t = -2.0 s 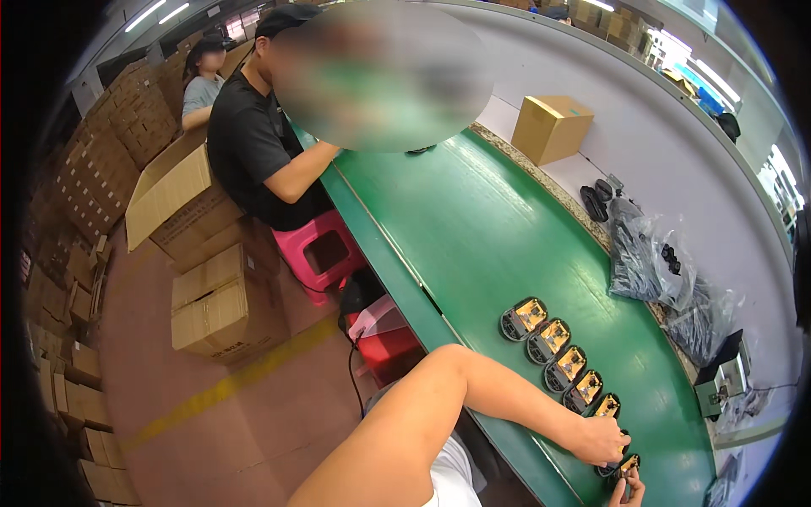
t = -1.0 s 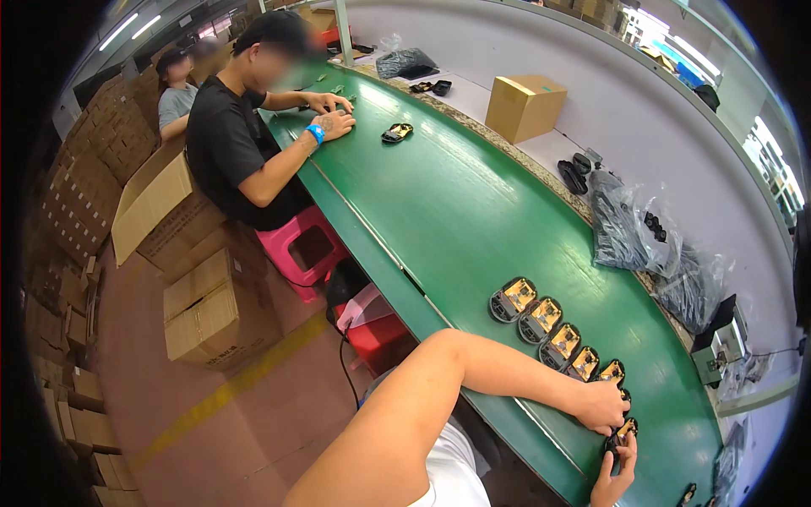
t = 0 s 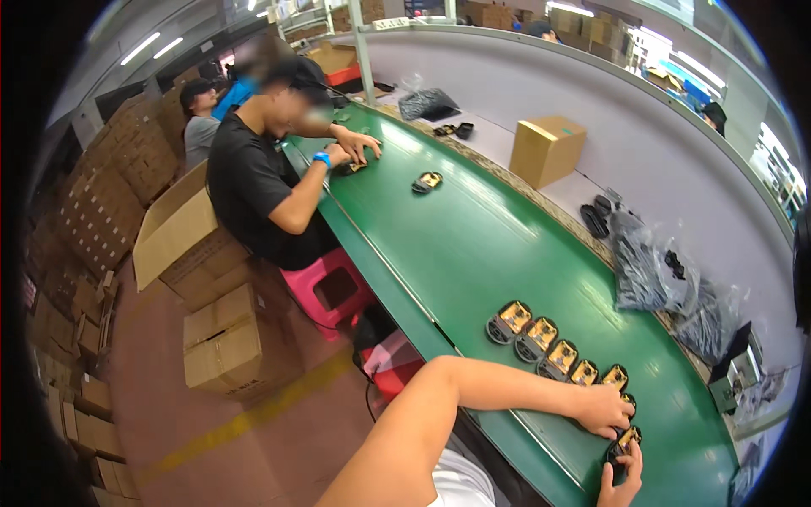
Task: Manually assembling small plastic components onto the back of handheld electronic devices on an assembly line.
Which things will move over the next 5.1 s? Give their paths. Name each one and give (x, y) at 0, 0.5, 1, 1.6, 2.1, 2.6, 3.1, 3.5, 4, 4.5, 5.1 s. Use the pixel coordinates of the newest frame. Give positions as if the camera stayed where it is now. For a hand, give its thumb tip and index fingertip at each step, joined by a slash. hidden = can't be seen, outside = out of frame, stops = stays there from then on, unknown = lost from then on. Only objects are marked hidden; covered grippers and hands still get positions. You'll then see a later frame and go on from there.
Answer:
open black mouse base with yellow circuit board: (623, 447) (598, 417) (588, 398) (583, 412) (582, 412) (582, 412) (582, 412) (582, 412) (579, 412) (577, 415) (584, 425)
left hand: (607, 441)/(619, 427) (584, 406)/(592, 392) (573, 387)/(586, 376) (563, 401)/(584, 396) (564, 392)/(581, 390) (584, 395)/(592, 386) (590, 390)/(590, 385) (590, 390)/(591, 387) (589, 391)/(592, 387) (590, 394)/(591, 391) (594, 403)/(594, 402)
right hand: (612, 465)/(622, 458) (589, 433)/(601, 421) (586, 421)/(600, 401) (595, 399)/(604, 389) (596, 398)/(602, 390) (597, 399)/(602, 393) (604, 396)/(605, 389) (601, 397)/(604, 390) (595, 400)/(601, 391) (594, 404)/(603, 402) (603, 408)/(606, 404)

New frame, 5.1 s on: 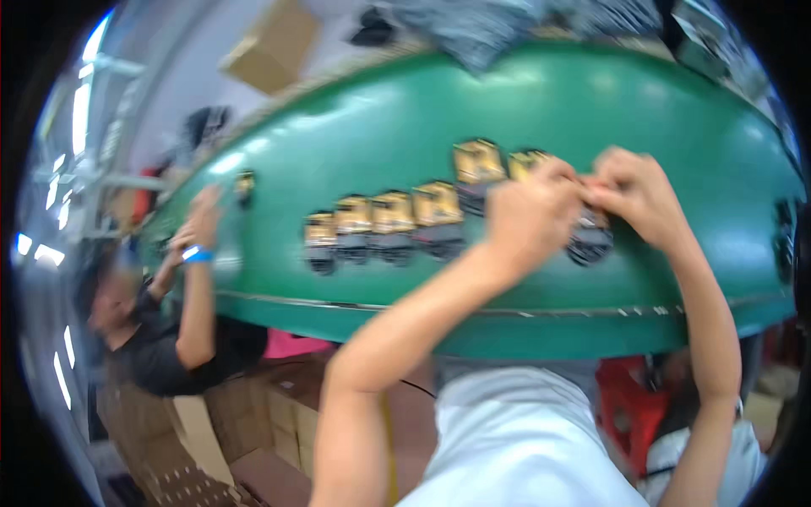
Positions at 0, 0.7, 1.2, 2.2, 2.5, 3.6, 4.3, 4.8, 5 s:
open black mouse base with yellow circuit board: (588, 231) (591, 224) (624, 208) stops
black scroll wheel: (585, 190) (589, 184) (586, 239) (562, 277) (584, 252) (518, 142) (526, 140) (542, 148) (542, 148)
left hand: (573, 201)/(572, 200) (584, 191)/(581, 188) (588, 261)/(581, 213) (519, 281)/(522, 275) (577, 253)/(573, 245) (518, 152)/(509, 138) (525, 149)/(516, 141) (325, 186)/(321, 171) (230, 296)/(226, 288)
right hand: (589, 196)/(589, 185) (596, 196)/(596, 178) (568, 306)/(569, 274) (564, 292)/(564, 262) (589, 261)/(590, 236) (530, 148)/(528, 134) (535, 146)/(528, 131) (521, 3)/(514, 1) outside

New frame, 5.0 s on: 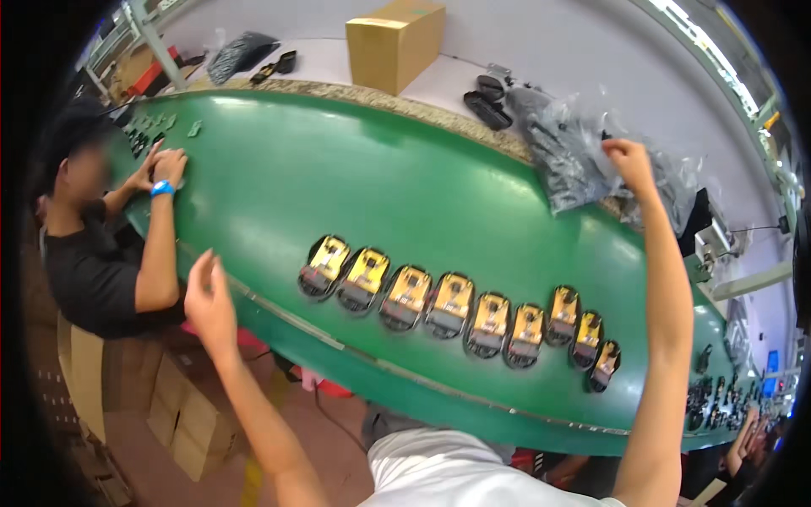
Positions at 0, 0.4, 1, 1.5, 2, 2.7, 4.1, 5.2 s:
handful of black scroll wheels: hidden hidden hidden hidden hidden hidden (624, 261) (590, 275)
left hand: (233, 263)/(229, 251) (262, 311)/(262, 304) (284, 291)/(281, 286) (281, 285)/(279, 281) (268, 290)/(268, 285) (264, 275)/(260, 272) (261, 283)/(262, 275) (521, 253)/(514, 252)
right hand: (613, 155)/(607, 150) (625, 139)/(617, 135) (576, 119)/(572, 114) (609, 144)/(602, 140) (591, 135)/(603, 135) (556, 128)/(567, 126) (622, 245)/(609, 241) (593, 277)/(597, 270)

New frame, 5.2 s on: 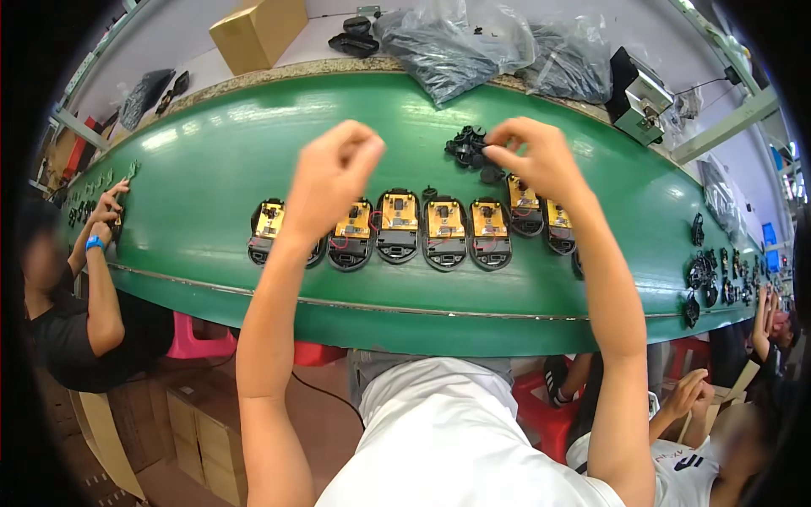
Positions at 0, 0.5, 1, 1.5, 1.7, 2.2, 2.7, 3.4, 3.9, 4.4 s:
black scroll wheel: hidden (463, 142) (505, 153) (522, 199) (518, 205) (509, 211) (514, 210) (486, 205) (507, 195) (496, 203)
left hand: (377, 146)/(375, 149) (448, 176)/(447, 166) (505, 161)/(501, 146) (489, 201)/(494, 193) (479, 216)/(484, 204) (494, 227)/(496, 209) (499, 220)/(503, 201) (463, 209)/(460, 201) (472, 218)/(478, 198) (487, 217)/(488, 202)
right hand: (491, 150)/(496, 143) (467, 151)/(473, 144) (517, 152)/(511, 145) (517, 208)/(521, 187) (513, 216)/(522, 196) (510, 222)/(516, 202) (515, 221)/(517, 200) (487, 221)/(499, 206) (498, 210)/(504, 192) (499, 218)/(504, 209)

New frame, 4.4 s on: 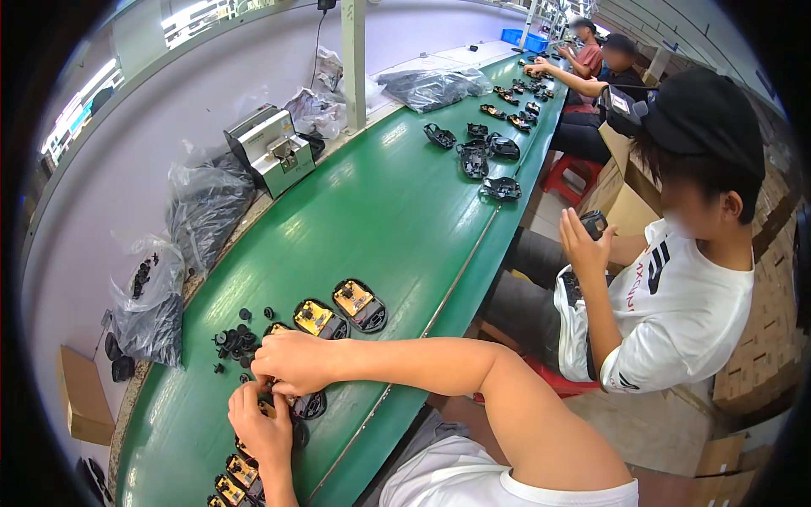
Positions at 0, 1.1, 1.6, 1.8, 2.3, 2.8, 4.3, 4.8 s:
black scroll wheel: (266, 384) (274, 386) hidden hidden hidden hidden (303, 355) (300, 357)
left hand: (275, 396)/(261, 391) (276, 403)/(265, 399) (274, 400)/(262, 388) (313, 367)/(302, 366) (311, 337)/(299, 332) (316, 334)/(304, 329) (307, 367)/(295, 365) (305, 368)/(296, 366)
right hand: (278, 389)/(272, 382) (282, 397)/(275, 386) (278, 398)/(271, 383) (308, 362)/(301, 354) (299, 333)/(293, 322) (303, 328)/(298, 317) (313, 360)/(305, 350) (313, 357)/(306, 349)

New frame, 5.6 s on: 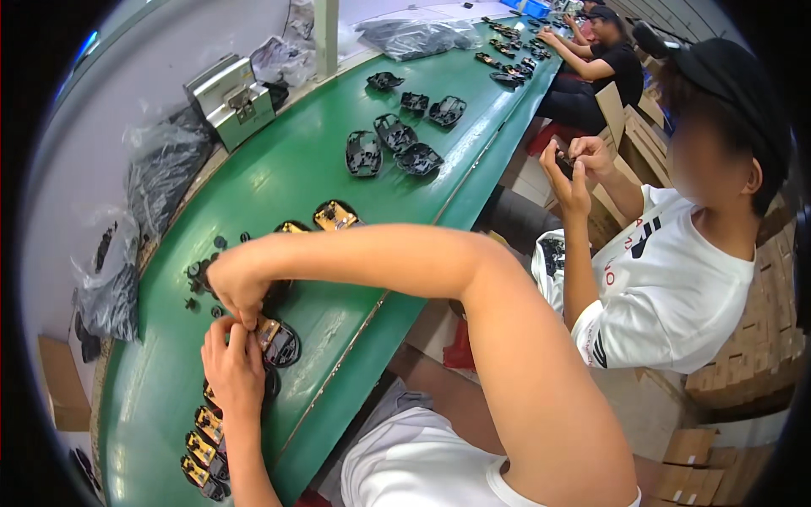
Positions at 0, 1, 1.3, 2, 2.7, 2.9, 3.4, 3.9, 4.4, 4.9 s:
handful of black scroll wheels: (200, 278) (200, 278) (200, 278) (200, 278) (200, 278) (200, 278) (200, 278) (200, 278) (200, 278) (199, 309)
black scroll wheel: (251, 326) (247, 324) (249, 320) (249, 316) (254, 309) (254, 308) (263, 301) (273, 293) (283, 284) hidden
open black mouse base with yellow circuit board: (275, 341) (275, 341) (275, 341) (275, 341) (275, 341) (275, 341) (275, 341) (282, 299) (288, 309) (288, 309)
left hand: (249, 338)/(244, 331) (247, 330)/(237, 333) (245, 327)/(234, 328) (250, 325)/(238, 326) (253, 316)/(243, 318) (254, 315)/(244, 317) (263, 315)/(245, 296) (304, 365)/(252, 318) (281, 405)/(242, 374) (281, 365)/(204, 339)
right hand: (264, 322)/(262, 313) (260, 324)/(249, 315) (256, 320)/(253, 315) (258, 314)/(252, 311) (264, 313)/(260, 307) (263, 307)/(256, 305) (273, 296)/(262, 286) (295, 337)/(282, 327) (265, 230)/(237, 196) (255, 256)/(219, 210)

